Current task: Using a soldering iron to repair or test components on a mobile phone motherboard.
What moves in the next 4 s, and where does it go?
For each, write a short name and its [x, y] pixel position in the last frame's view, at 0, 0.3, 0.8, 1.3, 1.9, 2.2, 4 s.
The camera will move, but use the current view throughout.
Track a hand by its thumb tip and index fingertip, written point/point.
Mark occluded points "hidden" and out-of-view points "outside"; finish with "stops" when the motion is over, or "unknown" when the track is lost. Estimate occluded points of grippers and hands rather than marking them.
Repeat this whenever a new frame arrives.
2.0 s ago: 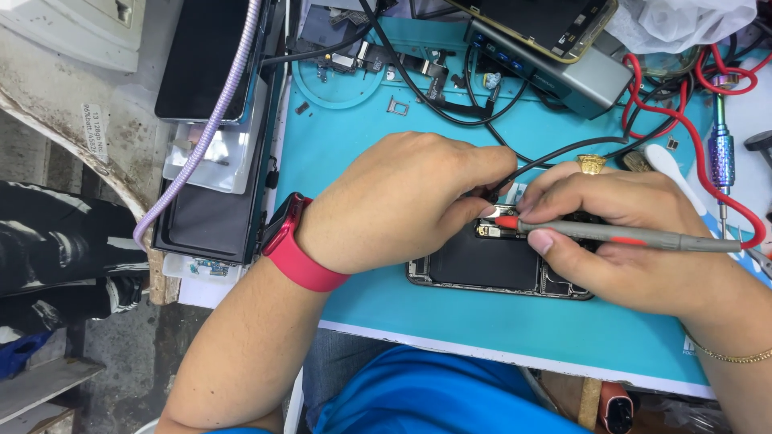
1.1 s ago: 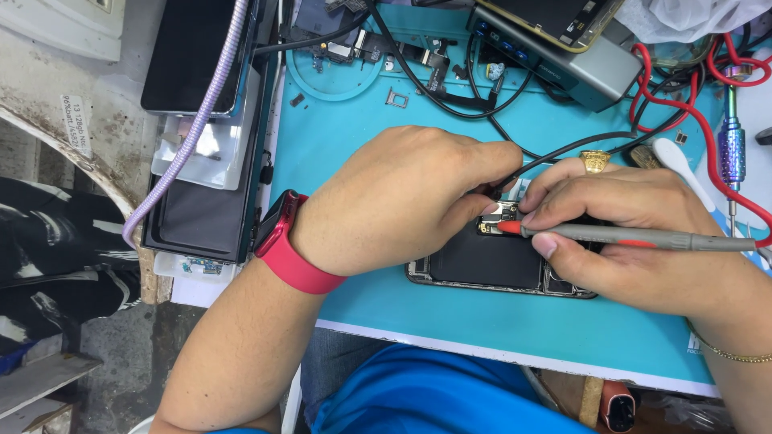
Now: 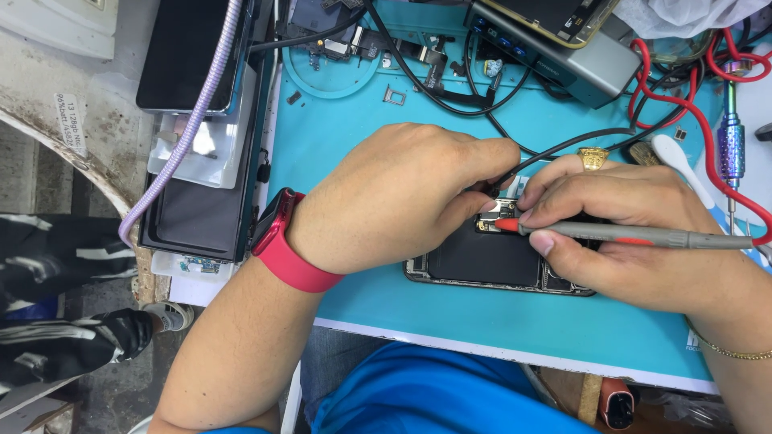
grey and red multimeter probe: [622, 234] [624, 234] [623, 233] [624, 235] [625, 231] [648, 230] hidden
right hand: [533, 237]/[528, 228] [535, 238]/[528, 228] [531, 238]/[527, 230] [533, 239]/[528, 230] [535, 237]/[532, 228] [552, 222]/[558, 220] [753, 248]/[712, 246]

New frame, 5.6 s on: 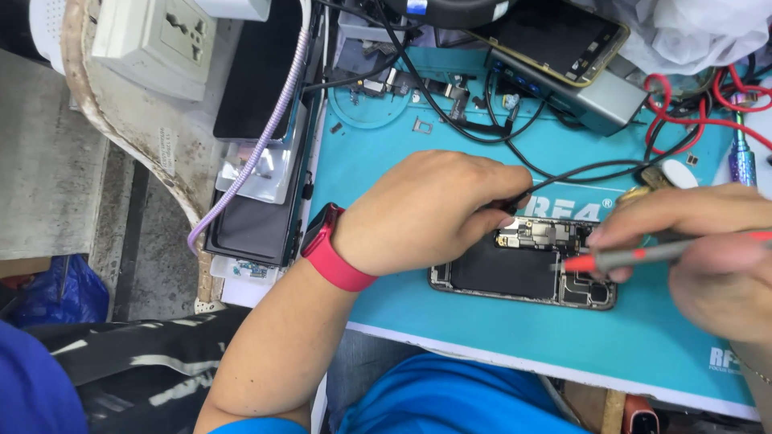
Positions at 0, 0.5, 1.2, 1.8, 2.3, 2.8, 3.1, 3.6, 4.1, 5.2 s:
grey and red multimeter probe: [669, 251] [709, 297] [636, 248] [629, 249] [629, 249] [630, 251] [628, 251] [634, 254] [635, 254] [672, 229]
right hand: [714, 248]/[598, 239] [715, 284]/[650, 260] [550, 248]/[544, 243] [546, 248]/[537, 240] [544, 250]/[537, 243] [543, 252]/[536, 245] [542, 253]/[537, 247] [549, 252]/[554, 253] [549, 250]/[558, 257] [576, 219]/[587, 224]

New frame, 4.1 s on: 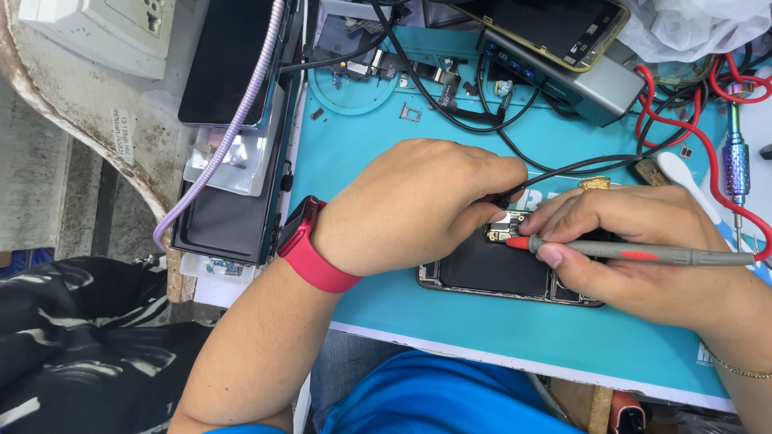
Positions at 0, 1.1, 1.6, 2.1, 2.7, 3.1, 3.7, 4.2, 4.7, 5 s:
grey and red multimeter probe: [630, 251] [667, 225] [681, 230] [664, 234] [662, 235] [662, 236] [663, 236] stops
right hand: [542, 246]/[550, 253] [569, 214]/[580, 219] [580, 215]/[574, 223] [565, 219]/[556, 229] [566, 222]/[555, 229] [569, 224]/[559, 233] stops

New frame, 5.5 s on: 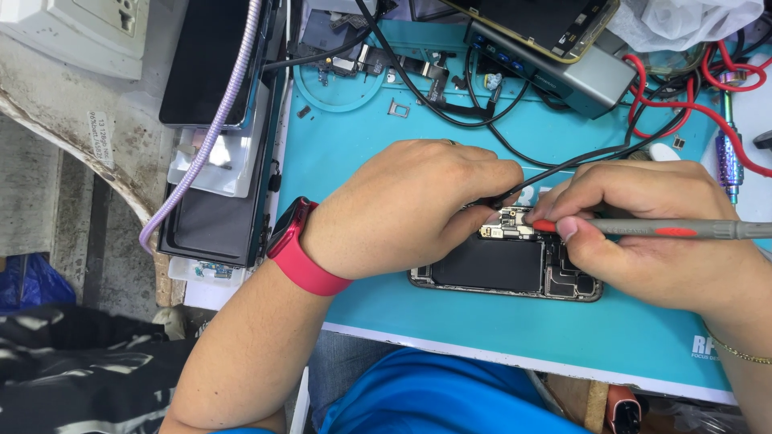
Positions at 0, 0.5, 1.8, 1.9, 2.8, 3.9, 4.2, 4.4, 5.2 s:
right hand: [567, 220]/[554, 225] [570, 220]/[554, 224] [572, 216]/[556, 225] [571, 218]/[558, 223] [554, 211]/[554, 222] [551, 215]/[551, 224] [553, 215]/[549, 224] [552, 214]/[550, 223] [551, 225]/[545, 228]

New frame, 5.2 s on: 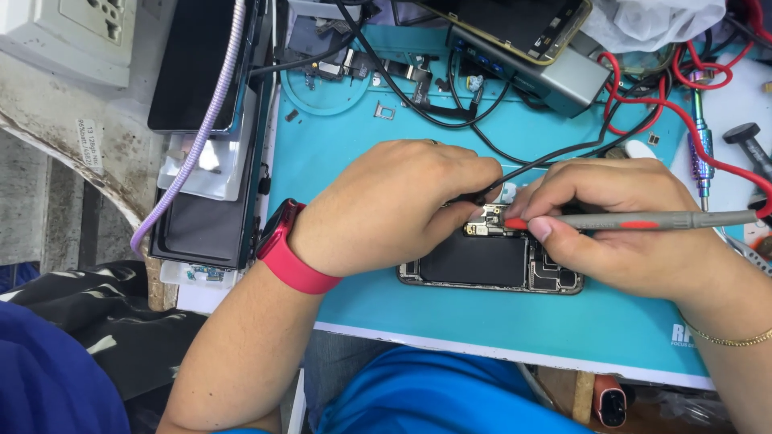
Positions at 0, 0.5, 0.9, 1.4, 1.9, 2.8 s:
left hand: [468, 208]/[470, 206] [465, 208]/[462, 205] [464, 206]/[466, 206] [465, 208]/[470, 207] [465, 208]/[465, 204] [464, 210]/[454, 205]

